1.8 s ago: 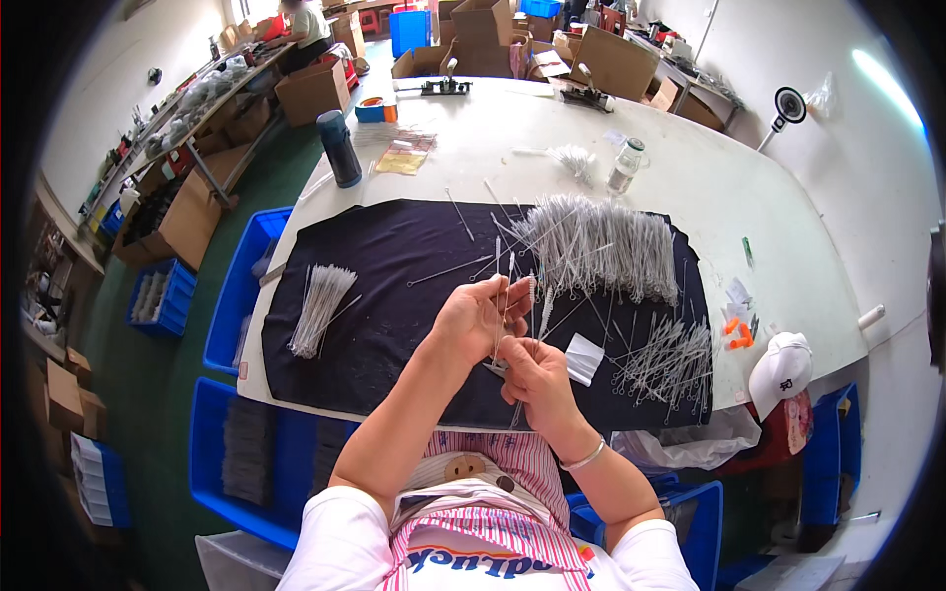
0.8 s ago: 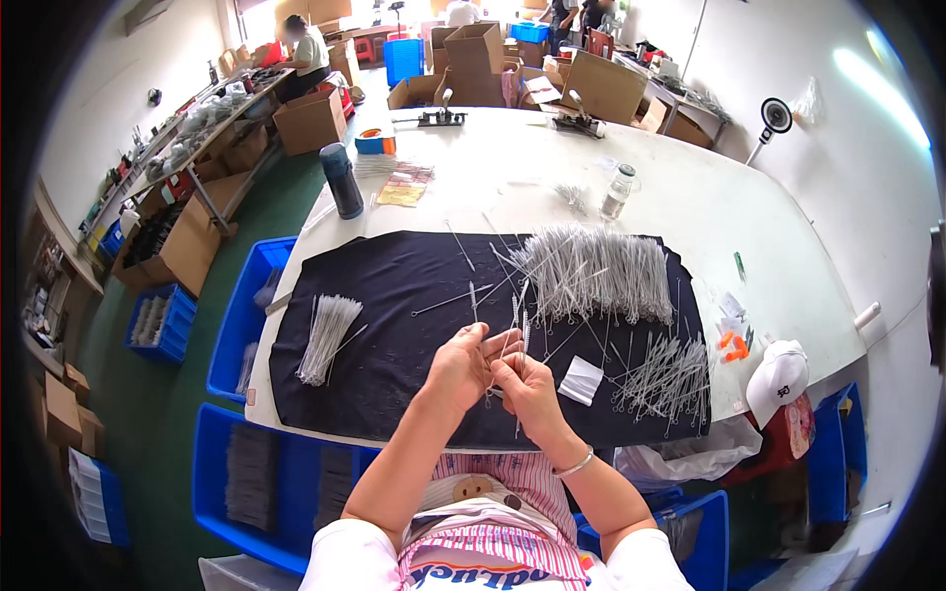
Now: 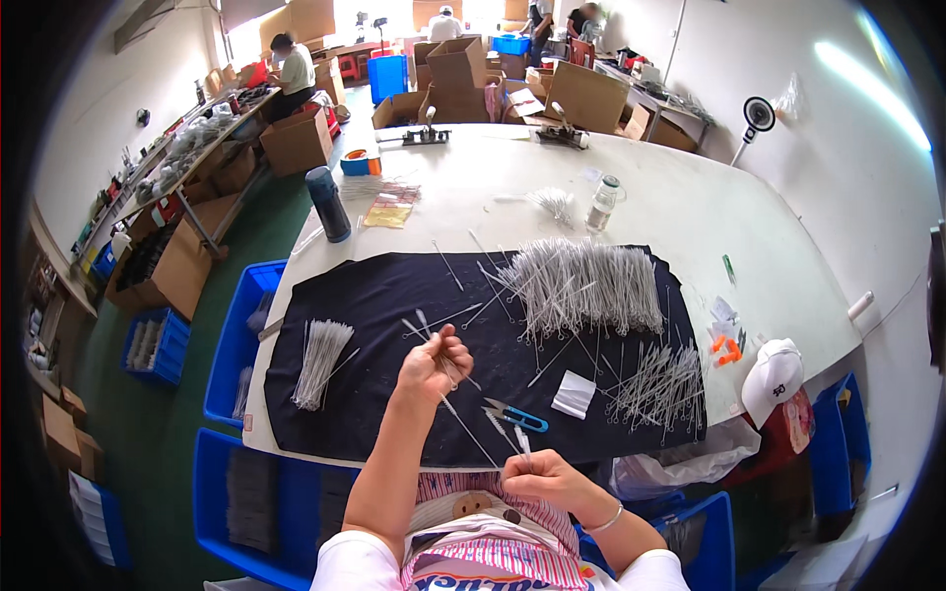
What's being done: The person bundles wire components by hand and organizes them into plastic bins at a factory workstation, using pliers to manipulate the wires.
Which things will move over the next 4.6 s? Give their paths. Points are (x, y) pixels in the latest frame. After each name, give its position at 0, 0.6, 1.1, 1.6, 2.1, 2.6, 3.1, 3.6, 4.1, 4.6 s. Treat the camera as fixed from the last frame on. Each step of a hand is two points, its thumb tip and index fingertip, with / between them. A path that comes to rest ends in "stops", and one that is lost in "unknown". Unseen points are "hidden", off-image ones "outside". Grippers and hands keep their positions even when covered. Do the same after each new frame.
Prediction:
bundle of white wire brushes: (443, 355) (476, 390) (505, 389) (492, 277) (523, 295) (537, 293) (534, 292) (517, 295) stops
left hand: (435, 330)/(449, 326) (490, 379)/(508, 381) (505, 381)/(517, 389) (500, 281)/(501, 292) (517, 304)/(525, 304) (531, 283)/(534, 298) (547, 287)/(540, 297) (535, 291)/(538, 297) stops
right hand: (506, 478)/(508, 489) (530, 394)/(505, 409) (511, 376)/(511, 378) (574, 344)/(582, 346) (557, 320)/(567, 324) (543, 301)/(564, 279) (555, 300)/(571, 272) (551, 302)/(547, 284) (560, 291)/(554, 278) (565, 292)/(555, 282)

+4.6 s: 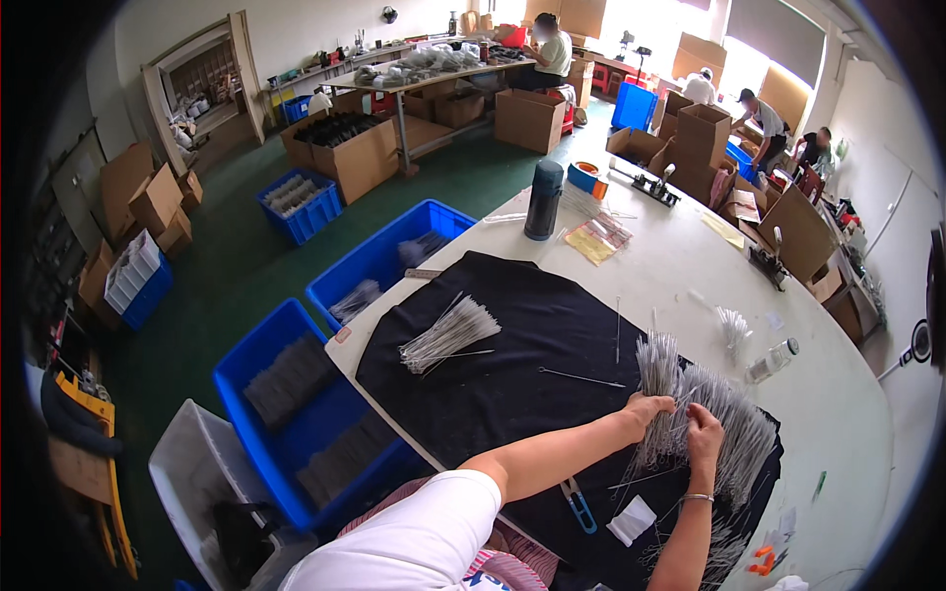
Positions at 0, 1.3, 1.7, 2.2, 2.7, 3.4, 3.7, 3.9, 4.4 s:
bundle of white wire brushes: (659, 396) (613, 426) (612, 415) (582, 387) (563, 371) (573, 389) (565, 378) (555, 356) (565, 436)
left hand: (671, 405)/(668, 402) (618, 452)/(623, 442) (619, 445)/(622, 428) (602, 391)/(599, 389) (585, 361)/(579, 365) (592, 378)/(585, 382) (583, 358)/(573, 364) (567, 335)/(558, 342) (581, 435)/(584, 440)
right hand: (693, 419)/(691, 404) (622, 419)/(614, 413) (652, 402)/(650, 403) (731, 408)/(725, 410) (581, 496)/(584, 490) (547, 468)/(561, 462) (559, 455)/(570, 455) (573, 468)/(580, 467) (587, 450)/(585, 452)

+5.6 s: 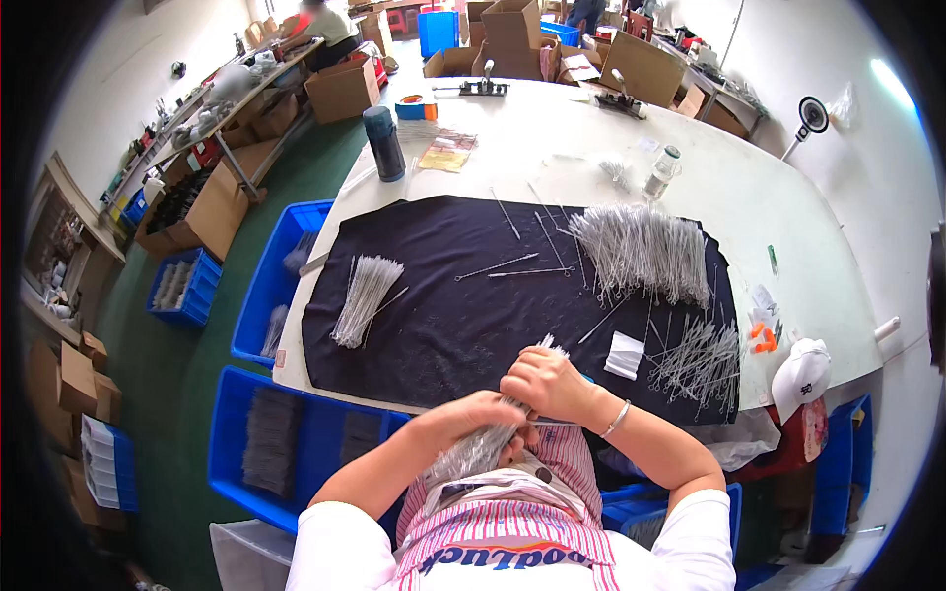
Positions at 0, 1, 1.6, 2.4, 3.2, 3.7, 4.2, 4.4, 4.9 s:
bundle of white wire brushes: (495, 421) (509, 321) (481, 356) (522, 374) (507, 354) (494, 354) (486, 355) (478, 359) (473, 360)
left hand: (516, 403)/(532, 420) (538, 337)/(538, 306) (496, 314)/(498, 289) (534, 411)/(552, 405) (525, 425)/(529, 398) (518, 419)/(508, 388) (510, 419)/(488, 393) (503, 417)/(482, 396) (498, 414)/(474, 395)
right hand: (516, 399)/(508, 385) (487, 331)/(481, 295) (433, 328)/(465, 323) (540, 336)/(503, 344) (488, 366)/(489, 343) (519, 344)/(511, 336) (535, 323)/(544, 303) (514, 316)/(526, 297) (529, 291)/(533, 288)

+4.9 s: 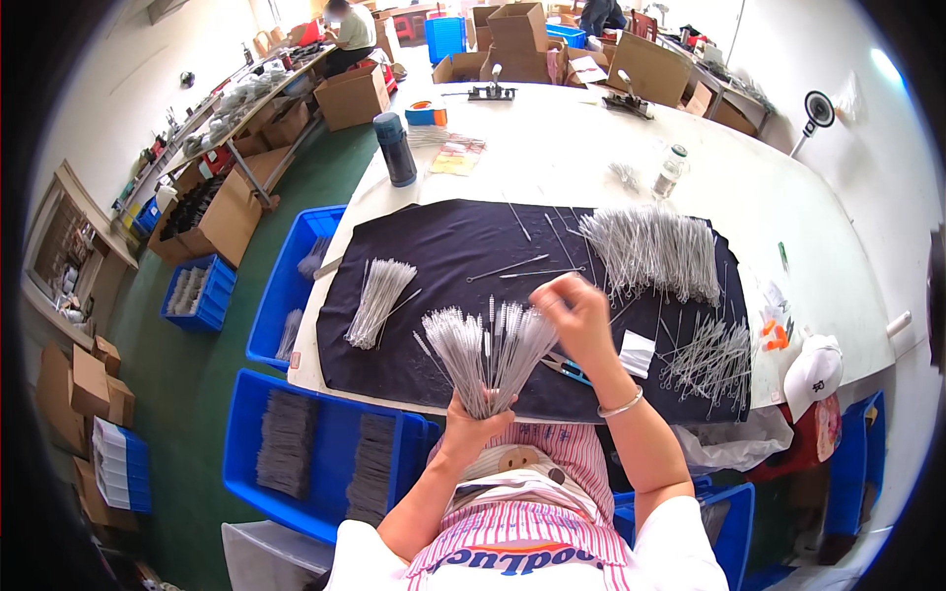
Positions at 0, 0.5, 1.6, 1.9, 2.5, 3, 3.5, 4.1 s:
bundle of white wire brushes: (486, 359) (488, 353) (492, 353) (472, 343) (458, 339) (455, 347) stops
left hand: (511, 412)/(488, 394) (515, 411)/(491, 383) (508, 408)/(481, 381) (505, 401)/(493, 381) (499, 403)/(487, 369) (491, 396)/(475, 377) (494, 400)/(474, 378) (490, 396)/(465, 378)
right hand: (541, 289)/(545, 287) (507, 347)/(519, 305) (565, 292)/(508, 269) (545, 273)/(547, 243) (493, 343)/(493, 348) (516, 319)/(508, 319) (508, 317)/(508, 304) (533, 289)/(538, 297)

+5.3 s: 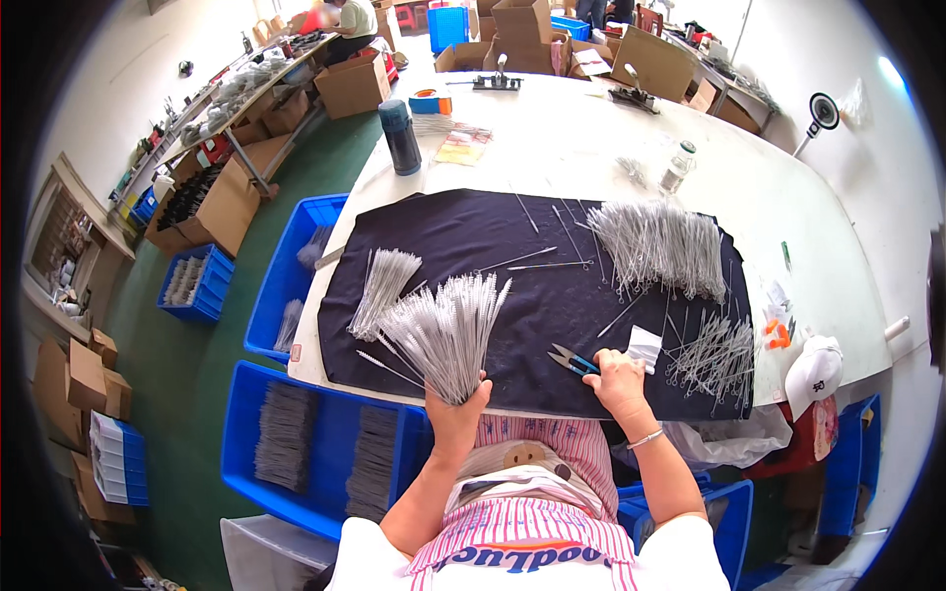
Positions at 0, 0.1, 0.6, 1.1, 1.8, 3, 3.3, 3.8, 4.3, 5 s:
bundle of white wire brushes: (448, 337) (449, 337) (451, 339) (458, 339) (457, 339) (456, 350) (464, 366) (470, 384) stops
blue thread snips: (578, 362) (581, 361) (579, 311) (555, 295) (550, 293) (576, 293) (577, 296) (572, 311) stops
left hand: (487, 385)/(458, 365) (487, 385)/(458, 365) (487, 386)/(459, 365) (490, 387)/(463, 365) (488, 388)/(462, 366) (492, 400)/(477, 382) (492, 408)/(480, 387) (483, 412)/(474, 398) (478, 414)/(468, 398) (477, 414)/(463, 393)
right hand: (584, 377)/(598, 366) (585, 378)/(595, 367) (594, 324)/(596, 314) (570, 304)/(571, 286) (571, 303)/(568, 291) (581, 308)/(589, 285) (583, 306)/(588, 291) (586, 313)/(590, 311) (579, 317)/(596, 304) (576, 320)/(588, 309)

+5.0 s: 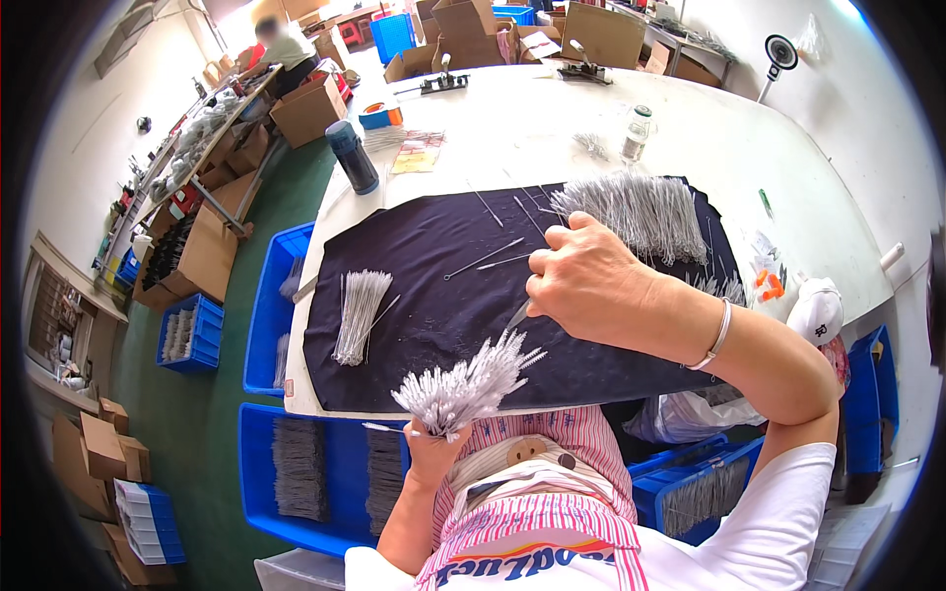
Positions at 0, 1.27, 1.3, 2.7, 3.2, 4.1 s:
bundle of white wire brushes: (457, 392) (456, 395) (456, 395) (455, 396) (447, 376) (473, 370)
blue thread snips: (520, 315) (522, 320) (522, 320) (520, 322) (549, 310) (533, 311)
left hand: (469, 418)/(451, 400) (465, 419)/(453, 406) (466, 420)/(452, 405) (469, 423)/(451, 405) (475, 415)/(459, 396) (497, 421)/(487, 399)
right hand: (543, 311)/(554, 298) (544, 316)/(556, 298) (544, 317)/(556, 299) (546, 314)/(553, 301) (560, 321)/(569, 311) (496, 319)/(489, 312)

